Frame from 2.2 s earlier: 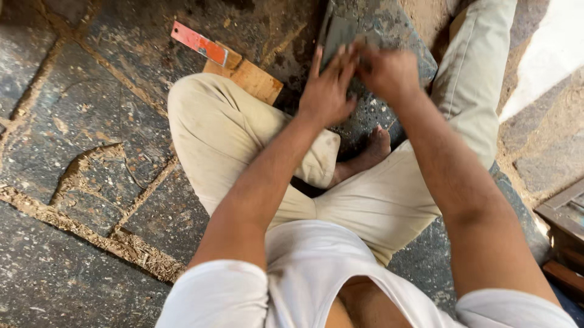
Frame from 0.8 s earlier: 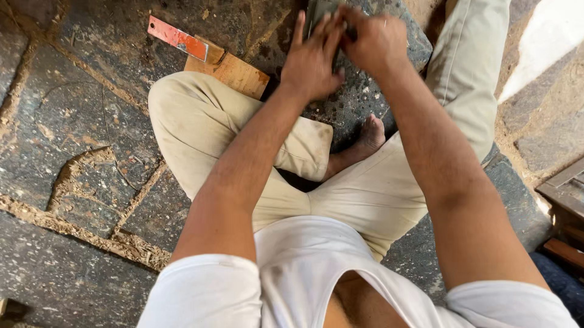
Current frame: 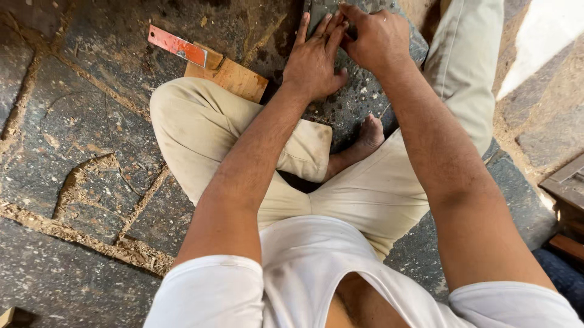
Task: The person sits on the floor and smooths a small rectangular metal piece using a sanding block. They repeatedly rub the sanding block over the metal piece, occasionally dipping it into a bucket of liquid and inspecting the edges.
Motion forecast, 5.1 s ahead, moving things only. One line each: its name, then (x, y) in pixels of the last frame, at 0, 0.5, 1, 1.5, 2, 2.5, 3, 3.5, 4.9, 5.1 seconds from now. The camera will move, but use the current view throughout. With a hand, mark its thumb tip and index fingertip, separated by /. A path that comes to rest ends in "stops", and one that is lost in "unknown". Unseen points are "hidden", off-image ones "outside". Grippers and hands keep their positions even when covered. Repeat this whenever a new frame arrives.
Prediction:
small rectangular metal blade: (349, 27) (342, 45) (325, 70) (337, 43) (343, 38) (333, 70) (346, 63) (317, 100) (315, 88) (315, 85)
left hand: (340, 86)/(336, 36) (337, 88)/(334, 36) (330, 99)/(325, 47) (335, 95)/(330, 42) (335, 93)/(335, 38) (331, 107)/(331, 54) (325, 78)/(343, 55) (306, 106)/(306, 94) (305, 73)/(305, 72) (304, 69)/(305, 70)
right hand: (340, 46)/(343, 21) (340, 54)/(341, 27) (331, 66)/(331, 45) (333, 54)/(337, 40) (337, 51)/(340, 28) (338, 68)/(336, 41) (338, 77)/(359, 37) (319, 109)/(318, 101) (312, 106)/(319, 91) (312, 105)/(319, 91)

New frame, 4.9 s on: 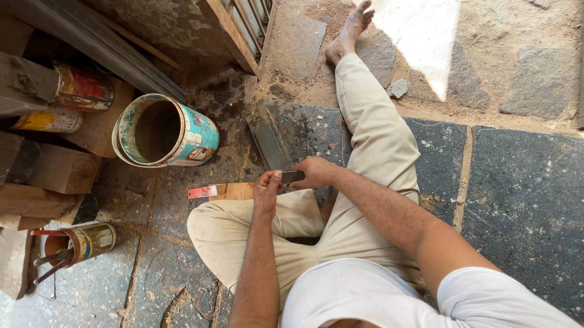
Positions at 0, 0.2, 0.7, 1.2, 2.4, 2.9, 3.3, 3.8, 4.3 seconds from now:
right hand: (294, 188)/(297, 177) (293, 187)/(297, 178) (294, 187)/(298, 177) (294, 182)/(297, 171) (295, 180)/(298, 166) (296, 177)/(298, 164) (296, 177)/(299, 166) stops

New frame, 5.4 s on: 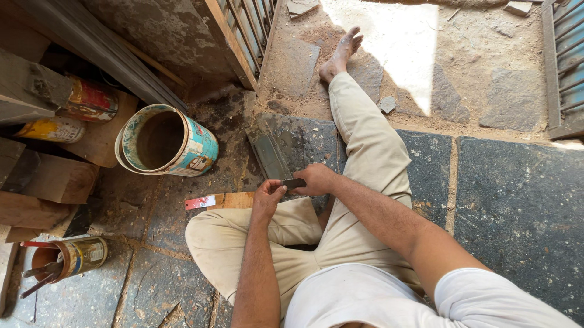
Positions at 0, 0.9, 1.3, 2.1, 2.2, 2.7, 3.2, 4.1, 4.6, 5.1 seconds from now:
small rectangular metal blade: (293, 183) (292, 183) (294, 184) (299, 173) (299, 173) (299, 173) (299, 174) (292, 182) (287, 183) (298, 169)
left hand: (286, 187)/(283, 183) (286, 186)/(283, 182) (287, 187)/(283, 181) (293, 180)/(289, 175) (293, 180)/(289, 174) (294, 180)/(288, 175) (294, 181)/(290, 168) (277, 174)/(281, 175) (275, 178)/(277, 184) (293, 176)/(287, 170)
right hand: (294, 193)/(300, 184) (294, 194)/(300, 184) (296, 193)/(299, 182) (296, 186)/(298, 179) (295, 186)/(298, 178) (296, 186)/(300, 178) (295, 188)/(299, 179) (295, 199)/(299, 182) (294, 193)/(284, 170) (298, 178)/(295, 160)

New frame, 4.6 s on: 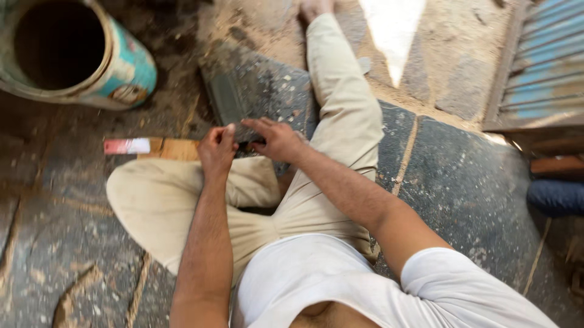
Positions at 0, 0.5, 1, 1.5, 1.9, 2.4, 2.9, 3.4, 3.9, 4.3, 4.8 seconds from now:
small rectangular metal blade: (245, 135) (261, 121) hidden hidden hidden hidden hidden hidden hidden hidden (260, 104)
left hand: (231, 126)/(232, 134) (255, 129)/(248, 121) (284, 117)/(273, 91) (274, 86)/(270, 68) (281, 83)/(276, 65) (277, 96)/(275, 78) (276, 96)/(273, 78) (273, 87)/(269, 77) (271, 85)/(268, 71) (267, 70)/(259, 51) (270, 122)/(249, 98)
right hand: (252, 148)/(244, 120) (258, 131)/(257, 110) (283, 126)/(279, 119) (276, 109)/(271, 100) (285, 106)/(280, 99) (271, 122)/(266, 112) (266, 122)/(258, 109) (273, 115)/(265, 102) (269, 111)/(262, 100) (267, 96)/(260, 84) (270, 106)/(256, 96)

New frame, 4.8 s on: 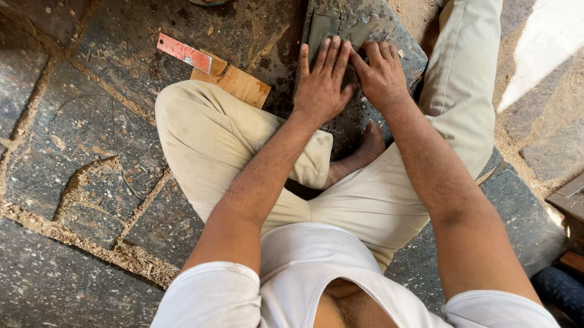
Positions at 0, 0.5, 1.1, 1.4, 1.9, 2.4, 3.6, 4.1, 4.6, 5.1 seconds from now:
small rectangular metal blade: (352, 56) (356, 34) (349, 60) (345, 72) (347, 37) (340, 69) (351, 42) (337, 62) (348, 45) (359, 26)
left hand: (352, 85)/(345, 44) (342, 79)/(346, 35) (343, 86)/(352, 39) (337, 88)/(343, 42) (331, 66)/(344, 18) (332, 87)/(337, 40) (349, 98)/(345, 46) (345, 109)/(341, 52) (346, 97)/(342, 40) (350, 79)/(349, 28)
right hand: (360, 64)/(352, 45) (355, 59)/(352, 40) (352, 72)/(349, 52) (347, 75)/(342, 50) (352, 60)/(346, 37) (344, 76)/(339, 53) (358, 39)/(354, 35) (356, 43)/(350, 38) (351, 28)/(351, 26) (363, 22)/(364, 15)

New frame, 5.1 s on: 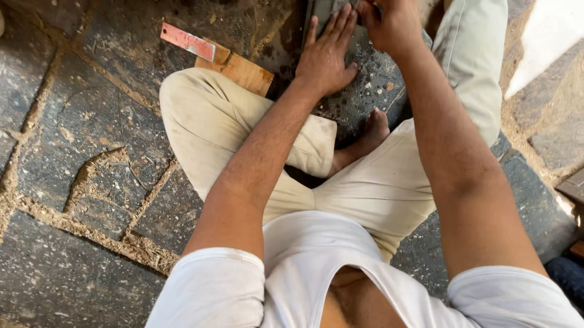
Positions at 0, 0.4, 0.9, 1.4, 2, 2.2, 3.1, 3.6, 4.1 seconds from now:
small rectangular metal blade: (361, 13) (346, 26) (336, 50) (334, 23) (333, 42) (310, 74) (311, 74) (322, 55) (347, 43)
left hand: (353, 68)/(351, 15) (344, 77)/(336, 34) (334, 80)/(325, 29) (332, 64)/(322, 16) (320, 57)/(324, 30) (304, 71)/(302, 62) (304, 63)/(301, 56) (299, 50)/(297, 48) (313, 61)/(336, 36)
right hand: (365, 9)/(366, 1) (359, 45)/(350, 35) (343, 64)/(333, 30) (340, 47)/(330, 17) (335, 54)/(330, 35) (324, 76)/(315, 69) (321, 74)/(314, 71) (343, 63)/(337, 54) (355, 58)/(348, 53)

